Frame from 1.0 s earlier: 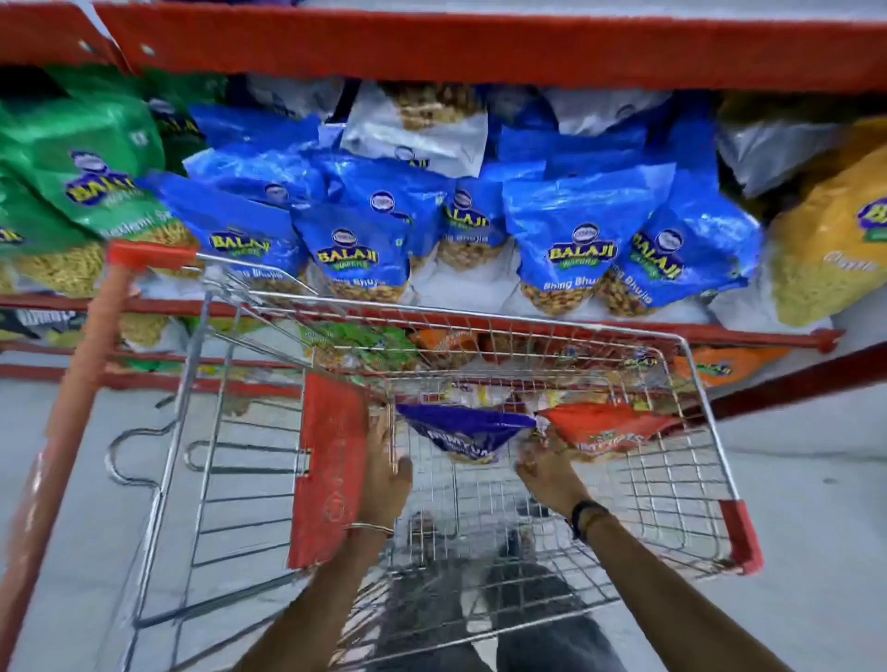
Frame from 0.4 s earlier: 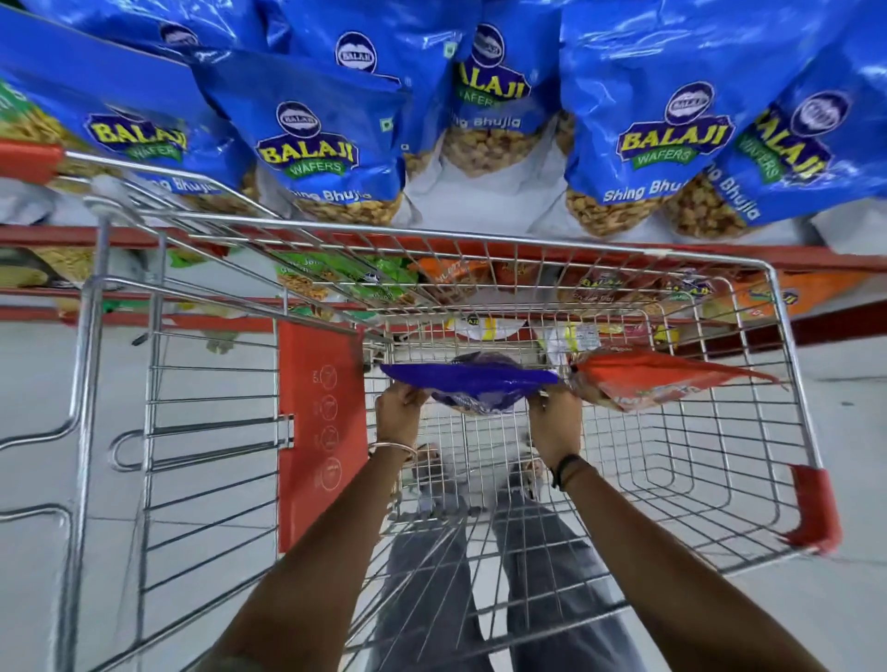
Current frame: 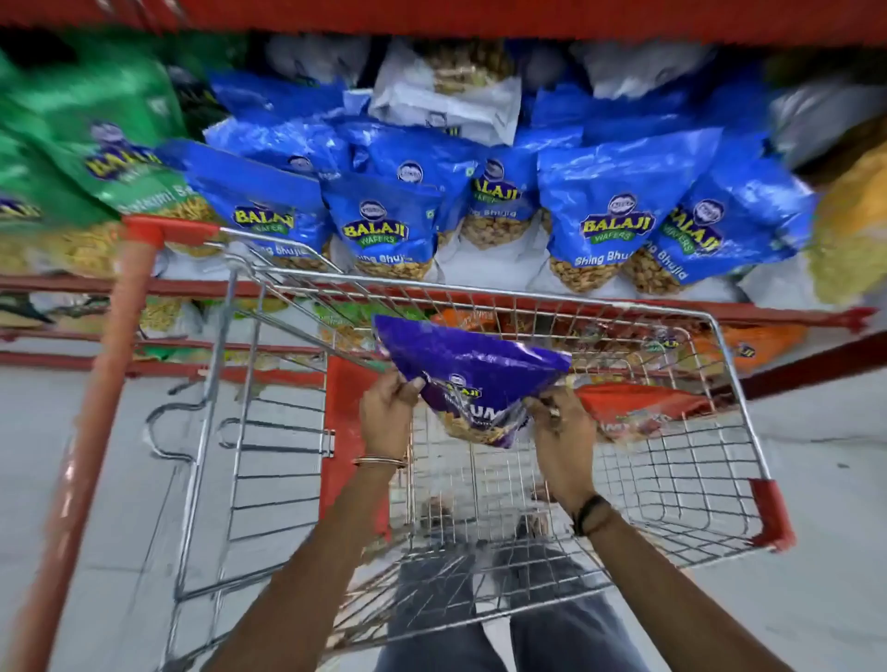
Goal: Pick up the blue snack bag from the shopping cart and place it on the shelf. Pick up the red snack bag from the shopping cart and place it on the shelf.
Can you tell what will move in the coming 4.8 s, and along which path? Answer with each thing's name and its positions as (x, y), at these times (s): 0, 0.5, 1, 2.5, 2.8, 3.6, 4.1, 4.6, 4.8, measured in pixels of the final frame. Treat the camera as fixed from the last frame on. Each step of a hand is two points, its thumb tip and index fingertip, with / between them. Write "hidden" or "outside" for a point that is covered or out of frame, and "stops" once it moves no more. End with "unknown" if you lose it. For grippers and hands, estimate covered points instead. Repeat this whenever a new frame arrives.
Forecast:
dark blue Numyums snack bag: (471, 384) (568, 64) hidden outside outside stops
red Numyums snack bag: (635, 409) (635, 409) hidden hidden hidden (624, 412) (610, 411) (649, 349) (770, 228)
left hand: (423, 379)/(414, 398) (392, 99)/(380, 131) outside outside outside (562, 426)/(557, 395) (571, 407)/(582, 408) (586, 339)/(594, 318) (685, 210)/(673, 196)
right hand: (532, 397)/(529, 390) (714, 97)/(720, 101) unknown

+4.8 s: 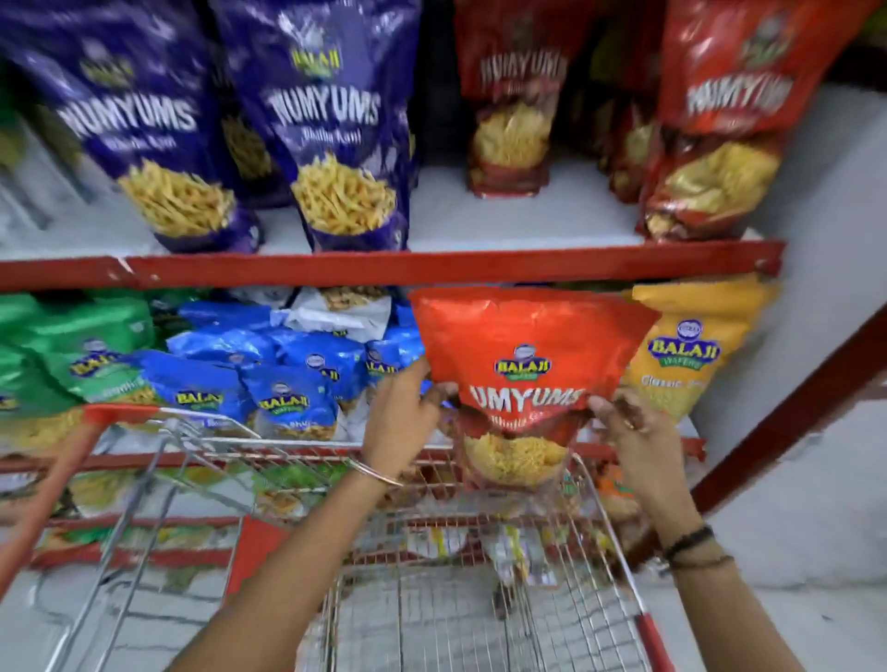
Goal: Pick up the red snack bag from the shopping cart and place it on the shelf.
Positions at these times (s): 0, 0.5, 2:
red Numyums snack bag: (524, 388) (551, 60) (544, 113)
left hand: (453, 381)/(449, 373) (456, 83)/(456, 74) (477, 138)/(469, 125)
right hand: (591, 398)/(597, 411) (645, 60)/(646, 69) (635, 137)/(578, 180)

